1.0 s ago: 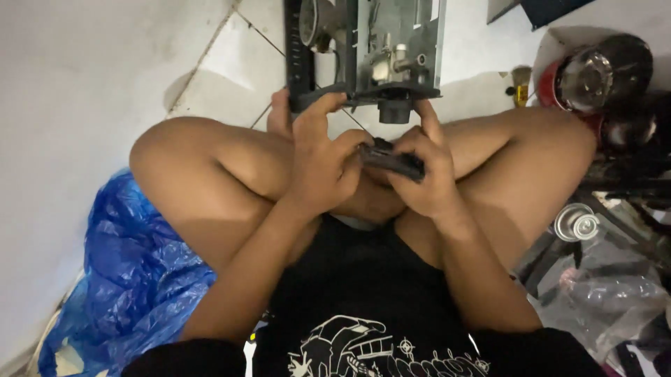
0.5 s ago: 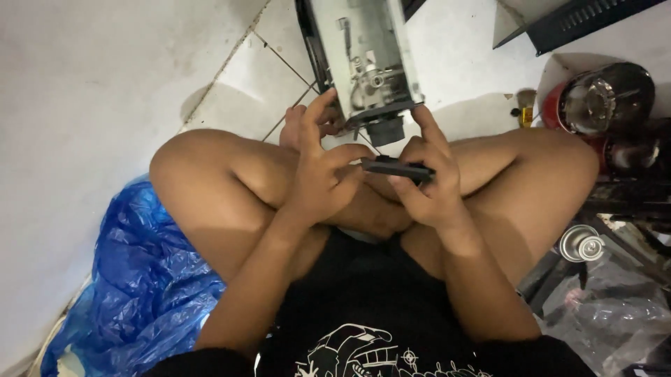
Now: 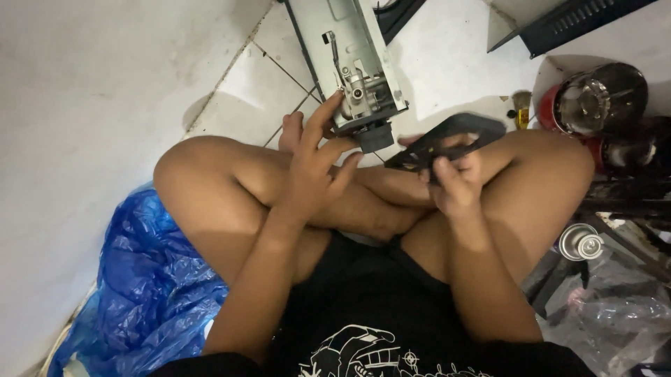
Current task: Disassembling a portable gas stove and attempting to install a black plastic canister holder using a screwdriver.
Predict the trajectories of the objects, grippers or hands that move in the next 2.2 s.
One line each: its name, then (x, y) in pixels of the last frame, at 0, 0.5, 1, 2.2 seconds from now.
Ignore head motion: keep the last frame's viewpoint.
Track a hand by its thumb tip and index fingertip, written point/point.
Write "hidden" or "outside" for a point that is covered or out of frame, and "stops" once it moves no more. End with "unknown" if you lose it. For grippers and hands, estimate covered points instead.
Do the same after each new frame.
portable gas stove body: (344, 65) (360, 66) (358, 60) (375, 54)
black plastic panel with round hole: (445, 142) (449, 131) (435, 132) (475, 117)
left hand: (366, 150)/(356, 149) (372, 145)/(346, 125) (390, 142)/(356, 76) (368, 124)/(387, 90)
right hand: (444, 159)/(434, 149) (449, 150)/(445, 141) (439, 144)/(428, 135) (468, 147)/(474, 121)

